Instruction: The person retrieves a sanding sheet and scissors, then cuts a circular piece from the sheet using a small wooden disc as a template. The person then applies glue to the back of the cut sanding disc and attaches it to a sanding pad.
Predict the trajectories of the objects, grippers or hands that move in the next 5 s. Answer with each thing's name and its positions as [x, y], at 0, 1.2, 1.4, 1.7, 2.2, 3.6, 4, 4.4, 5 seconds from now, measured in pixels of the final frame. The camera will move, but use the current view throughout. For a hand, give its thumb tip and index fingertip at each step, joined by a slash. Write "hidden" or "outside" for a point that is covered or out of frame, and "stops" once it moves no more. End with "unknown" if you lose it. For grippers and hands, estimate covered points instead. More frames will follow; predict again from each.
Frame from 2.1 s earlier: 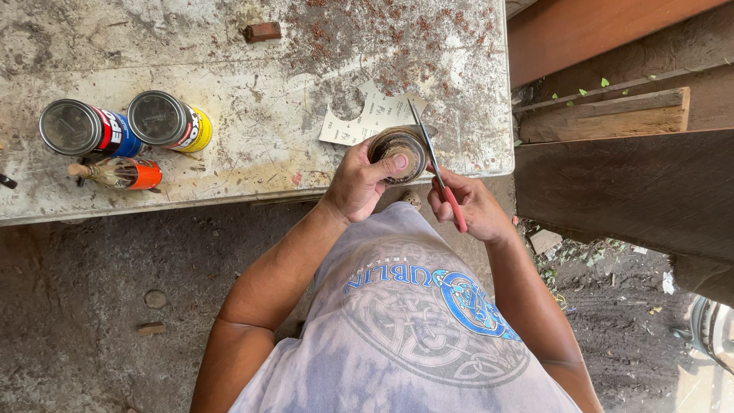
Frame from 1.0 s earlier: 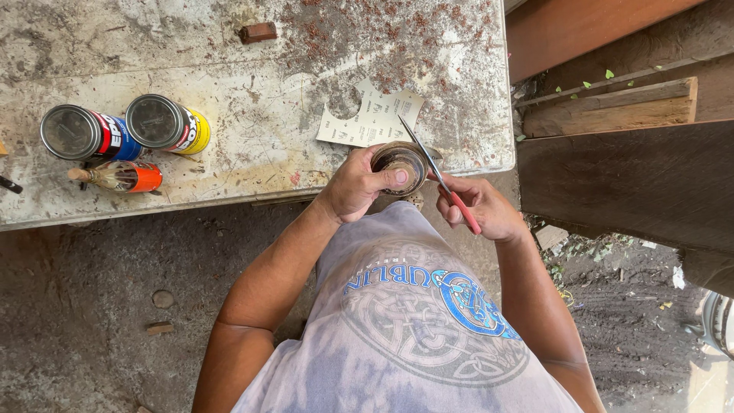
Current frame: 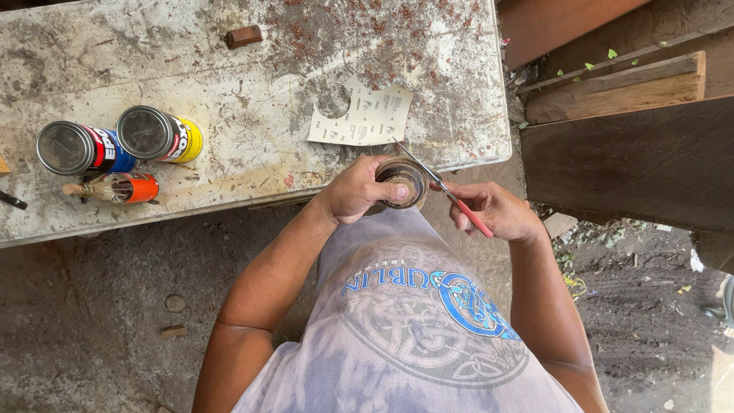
red-handled scissors: [447, 193] [523, 212] [523, 209] [529, 209] [498, 150] [454, 130] stops
round sanding pad: [401, 184] [497, 201] [498, 205] [500, 206] [447, 192] [265, 157] stops
glue bottle with orange label: [120, 188] [120, 188] [120, 188] [120, 188] [120, 188] [147, 182] [251, 194] [290, 213] [350, 205]
small brown bottle stopper: [72, 189] [72, 189] [72, 189] [72, 189] hidden hidden [197, 188] [186, 184] [174, 179]
left hand: [406, 192]/[419, 179] [487, 217]/[494, 196] [489, 221]/[494, 199] [490, 221]/[495, 200] [450, 202]/[449, 182] [151, 187]/[123, 173] [151, 196]/[140, 171] [205, 204]/[202, 203] [178, 183]/[169, 175]
right hand: [452, 219]/[435, 186] [530, 239]/[513, 195] [531, 234]/[512, 191] [538, 226]/[515, 187] [501, 171]/[510, 146] [219, 210]/[212, 186] [247, 223]/[238, 173] [290, 237]/[287, 191] [326, 234]/[344, 198]

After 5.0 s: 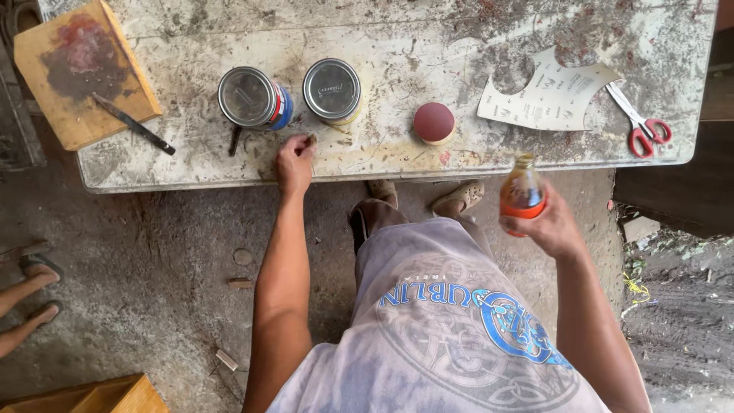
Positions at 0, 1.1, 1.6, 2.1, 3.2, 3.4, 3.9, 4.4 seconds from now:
cut sandpaper disc: [434, 120] [460, 164] [454, 169] [462, 165] stops
glue bottle with orange label: [523, 193] [539, 204] [510, 194] [508, 195] [505, 196] [515, 185] [521, 185] [518, 196]
left hand: [313, 145]/[306, 136] [444, 159]/[457, 149] [429, 165]/[458, 148] [437, 163]/[460, 142] [440, 159]/[464, 141] [443, 161]/[467, 145] [437, 159]/[457, 153] [441, 155]/[456, 153]
right hand: [503, 222]/[518, 185] [523, 220]/[536, 186] [529, 198]/[533, 161] [525, 200]/[534, 162] [520, 209]/[532, 163] [516, 197]/[538, 155] [522, 199]/[547, 161] [518, 212]/[540, 173]

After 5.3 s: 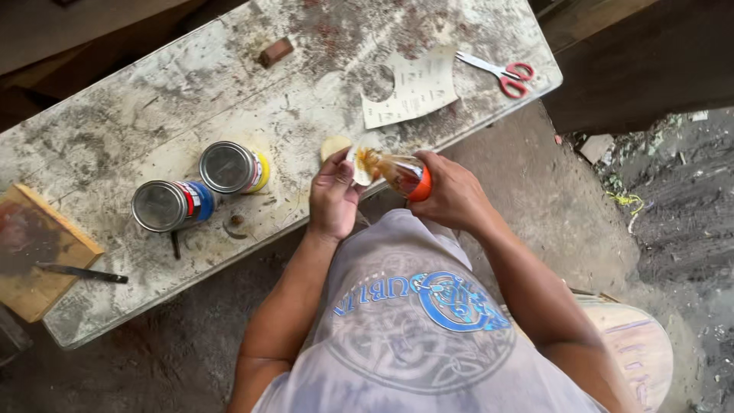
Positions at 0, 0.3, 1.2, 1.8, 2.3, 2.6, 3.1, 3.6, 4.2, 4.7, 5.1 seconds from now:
round sanding pad: [335, 148] [335, 148] [335, 148] [335, 148] [340, 152] [361, 158] [487, 135] [451, 147] [470, 147] [488, 149] [479, 143]
cut sandpaper disc: [361, 165] [355, 163] [328, 144] [272, 202] [273, 204] [291, 192] [379, 168] [418, 154] [439, 146] [453, 147] [448, 150]
glue bottle with orange label: [403, 174] [393, 166] [376, 167] [331, 101] [334, 110] stops
left hand: [342, 159]/[350, 144] [338, 161]/[349, 145] [341, 169]/[332, 148] [245, 216]/[267, 189] [235, 214]/[273, 185] [254, 197]/[295, 172] [339, 160]/[382, 145] [389, 155]/[425, 134] [416, 157]/[440, 118] [420, 147]/[460, 118] [410, 151]/[451, 119]
right hand: [418, 201]/[421, 150] [402, 200]/[405, 147] [383, 201]/[378, 148] [319, 122]/[334, 87] [347, 160]/[359, 133] [365, 156]/[371, 145] [520, 126]/[470, 103] [438, 171]/[444, 127] [446, 171]/[459, 118] [464, 171]/[472, 123] [457, 167]/[462, 118]

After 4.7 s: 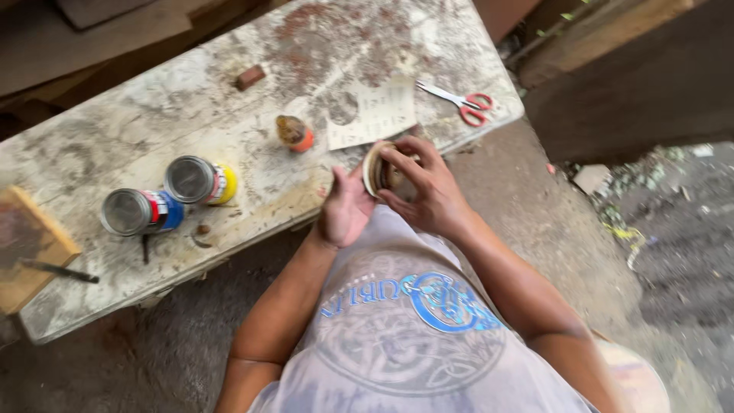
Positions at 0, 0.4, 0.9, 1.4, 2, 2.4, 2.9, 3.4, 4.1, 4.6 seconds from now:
round sanding pad: [393, 173] [383, 168] [384, 170] [382, 179] [365, 195] [375, 186] [379, 191] [372, 183] [369, 193] [369, 194]
cut sandpaper disc: [373, 170] [367, 172] [368, 180] [368, 174] [360, 186] [370, 173] [366, 187] [371, 173] [361, 183] [358, 181]
left hand: [332, 167]/[387, 145] [322, 170]/[378, 145] [323, 182]/[379, 152] [334, 174]/[374, 159] [347, 175]/[372, 167] [364, 190]/[364, 164] [317, 190]/[374, 155] [307, 173]/[364, 150] [320, 195]/[373, 156] [322, 193]/[368, 159]
right hand: [385, 194]/[387, 149] [381, 190]/[381, 145] [380, 193]/[380, 149] [378, 193]/[381, 150] [372, 208]/[365, 167] [376, 192]/[381, 151] [382, 203]/[375, 161] [383, 191]/[381, 148] [377, 203]/[370, 159] [377, 200]/[372, 158]

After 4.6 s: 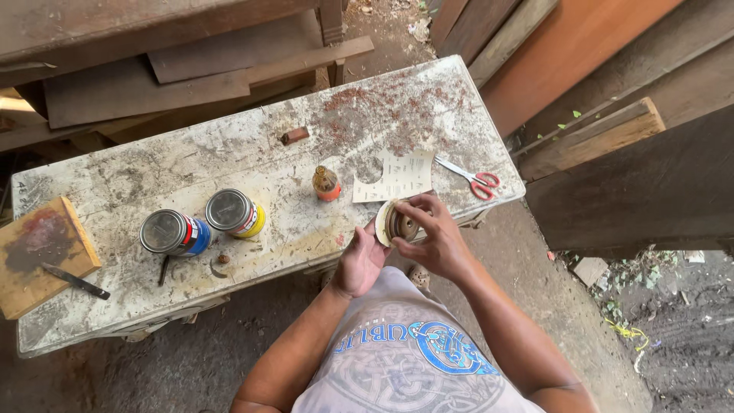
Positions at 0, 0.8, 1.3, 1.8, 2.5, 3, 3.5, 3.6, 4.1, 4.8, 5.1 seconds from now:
round sanding pad: [401, 224] [403, 231] [397, 226] [400, 219] [395, 222] [390, 220] [404, 218] [408, 215] [412, 220] [400, 221] [386, 237]
cut sandpaper disc: [384, 224] [386, 233] [383, 224] [383, 225] [379, 221] [375, 224] [381, 222] [382, 224] [383, 235] [386, 246] [373, 249]
left hand: [354, 227]/[393, 208] [352, 231]/[398, 211] [365, 226]/[394, 206] [355, 234]/[394, 211] [347, 223]/[392, 204] [345, 224]/[390, 204] [333, 215]/[386, 207] [330, 213]/[385, 208] [338, 220]/[389, 222] [371, 247]/[385, 226] [351, 231]/[393, 227]
right hand: [397, 244]/[398, 206] [399, 251]/[395, 214] [391, 246]/[393, 206] [393, 247]/[393, 207] [392, 242]/[389, 201] [386, 236]/[387, 196] [401, 239]/[397, 200] [406, 237]/[401, 199] [411, 238]/[408, 202] [395, 238]/[394, 199] [393, 255]/[380, 217]

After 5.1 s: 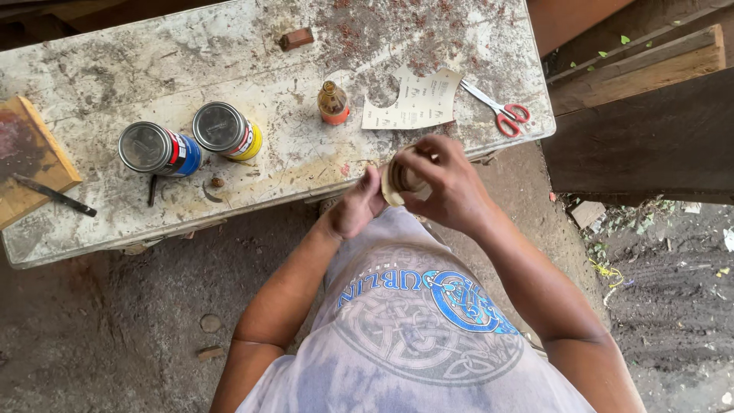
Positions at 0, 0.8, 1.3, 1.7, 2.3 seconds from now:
round sanding pad: [406, 176] [417, 158] [414, 157] [420, 160] [422, 160]
cut sandpaper disc: [389, 187] [409, 167] [400, 160] [403, 171] [405, 172]
left hand: [367, 166]/[412, 162] [382, 189]/[400, 155] [382, 203]/[405, 133] [378, 188]/[413, 135] [367, 177]/[420, 147]
right hand: [411, 195]/[401, 151] [418, 163]/[423, 132] [407, 169]/[420, 129] [412, 181]/[418, 134] [414, 187]/[419, 140]

